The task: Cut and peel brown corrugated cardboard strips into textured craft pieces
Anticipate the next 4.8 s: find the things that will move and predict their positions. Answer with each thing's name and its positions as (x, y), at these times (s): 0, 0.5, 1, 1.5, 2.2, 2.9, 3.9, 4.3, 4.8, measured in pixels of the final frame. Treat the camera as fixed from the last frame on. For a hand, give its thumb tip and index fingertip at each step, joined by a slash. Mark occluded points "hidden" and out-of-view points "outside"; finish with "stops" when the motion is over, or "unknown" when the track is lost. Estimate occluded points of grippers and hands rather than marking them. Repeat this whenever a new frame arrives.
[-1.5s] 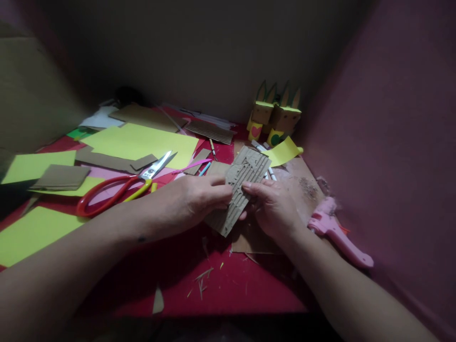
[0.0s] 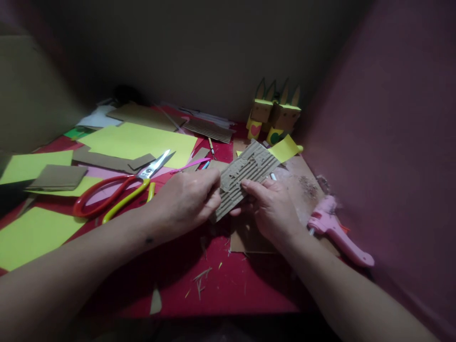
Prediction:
brown corrugated cardboard strip: (242, 179) (241, 179) (239, 182) (240, 185) (238, 188) (235, 189) (235, 188) (232, 196) (230, 202)
left hand: (220, 190)/(214, 200) (224, 192)/(219, 196) (204, 168)/(205, 169) (221, 193)/(223, 199) (222, 189)/(228, 191) (218, 183)/(218, 188) (219, 184)/(216, 188) (225, 193)/(227, 199) (220, 195)/(217, 202)
right hand: (239, 182)/(234, 187) (240, 181)/(239, 188) (241, 182)/(238, 186) (238, 184)/(239, 192) (237, 188)/(233, 192) (238, 188)/(233, 192) (234, 189)/(230, 194) (235, 193)/(229, 191) (235, 195)/(231, 190)

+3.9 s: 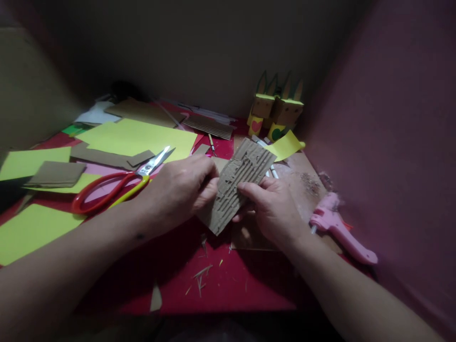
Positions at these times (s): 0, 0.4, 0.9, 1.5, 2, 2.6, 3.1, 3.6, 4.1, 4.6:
brown corrugated cardboard strip: (236, 184) (233, 193) (230, 198) (232, 189) (235, 171) (241, 173) (242, 174) (244, 173) stops
left hand: (219, 180)/(216, 184) (225, 189)/(227, 195) (221, 191)/(217, 199) (215, 176)/(212, 178) (217, 187)/(211, 196) (225, 189)/(229, 186) (228, 195)/(225, 203) (225, 191)/(227, 200) (226, 191)/(224, 200) (223, 176)/(219, 178)
right hand: (235, 186)/(231, 190) (235, 189)/(230, 187) (236, 192)/(232, 186) (240, 184)/(243, 187) (233, 183)/(227, 178) (236, 179)/(231, 179) (235, 180)/(232, 183) (238, 177)/(236, 181) (238, 178)/(233, 179) (239, 176)/(235, 171)

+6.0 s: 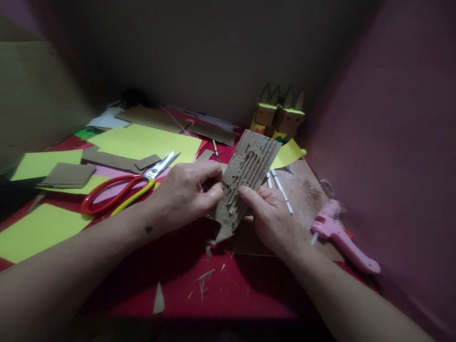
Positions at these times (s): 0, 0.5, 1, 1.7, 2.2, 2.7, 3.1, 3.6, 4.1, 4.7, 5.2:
brown corrugated cardboard strip: (246, 178) (244, 179) (263, 172) (264, 170) (237, 188) (239, 189) (236, 195) (234, 196) (232, 194) (231, 197) (230, 197)
torn scrap of brown cardboard liner: (225, 228) (242, 279) (242, 279) hidden hidden hidden hidden hidden hidden hidden hidden
left hand: (220, 184)/(220, 192) (215, 172)/(212, 179) (212, 205)/(220, 215) unknown
right hand: (237, 186)/(230, 204) (240, 185)/(228, 192) (257, 175)/(253, 189) (260, 174)/(260, 188) (242, 189)/(236, 188) (237, 189)/(231, 181) (232, 196)/(226, 184) (232, 196)/(226, 187) (231, 194)/(244, 157) (224, 203)/(232, 188) (224, 204)/(232, 187)

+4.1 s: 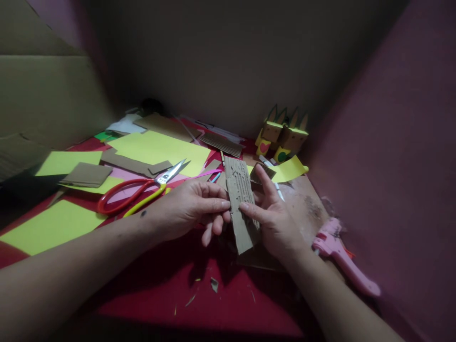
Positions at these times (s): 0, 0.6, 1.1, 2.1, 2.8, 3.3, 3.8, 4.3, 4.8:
brown corrugated cardboard strip: (242, 204) (240, 208) (239, 207) (239, 206) (239, 206) (239, 206) (237, 207) (234, 209) (232, 211)
left hand: (234, 206)/(236, 215) (237, 209)/(232, 224) (235, 214)/(234, 218) (235, 216)/(247, 214) (233, 218)/(244, 220) (233, 219)/(244, 218) (234, 217)/(243, 220) (230, 215)/(227, 227) (227, 222)/(223, 229)
right hand: (241, 205)/(253, 170) (234, 213)/(241, 199) (235, 213)/(242, 198) (235, 212)/(240, 198) (234, 212)/(240, 198) (233, 213)/(240, 198) (234, 213)/(238, 199) (231, 217)/(233, 205) (231, 224)/(232, 229)

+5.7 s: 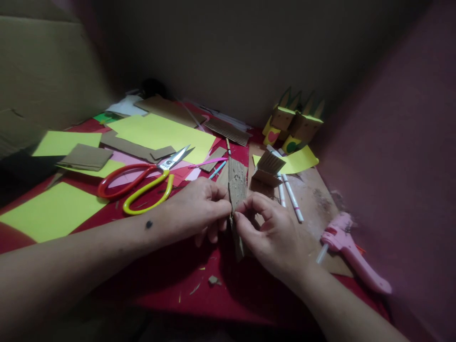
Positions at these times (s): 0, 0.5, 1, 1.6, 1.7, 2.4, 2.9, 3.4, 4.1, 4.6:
brown corrugated cardboard strip: (238, 205) (240, 207) (239, 208) (235, 211) (235, 211) (235, 213) (234, 216) (234, 217) (231, 223) (229, 224)
left hand: (231, 215)/(230, 220) (237, 219)/(232, 223) (232, 220)/(226, 224) (234, 219)/(227, 218) (236, 219)/(227, 219) (233, 222)/(225, 222) (226, 225)/(218, 225) (228, 224)/(219, 223) (227, 229)/(222, 226) (226, 227)/(220, 224)
right hand: (239, 214)/(240, 222) (241, 215)/(239, 223) (237, 216)/(239, 224) (234, 214)/(236, 221) (234, 214)/(237, 220) (233, 211)/(238, 222) (232, 215)/(236, 227) (236, 208)/(240, 219) (237, 222)/(239, 230) (231, 219)/(237, 221)

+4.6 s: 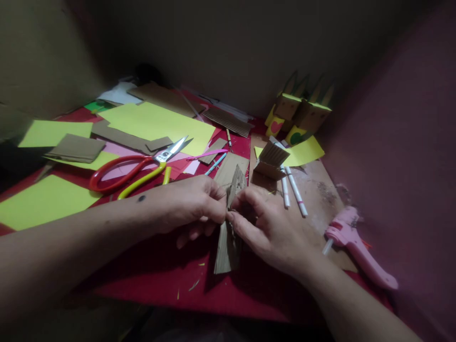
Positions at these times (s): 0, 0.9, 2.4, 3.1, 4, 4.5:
brown corrugated cardboard strip: (229, 219) (230, 224) (230, 231) (228, 227) (230, 228) (226, 215)
left hand: (226, 222)/(219, 219) (228, 226)/(229, 224) (231, 230)/(233, 221) (232, 226)/(228, 221) (236, 219)/(223, 220) (229, 204)/(223, 207)
right hand: (232, 214)/(237, 216) (243, 210)/(244, 219) (236, 204)/(235, 208) (244, 198)/(245, 202) (245, 198)/(241, 205) (236, 211)/(236, 210)

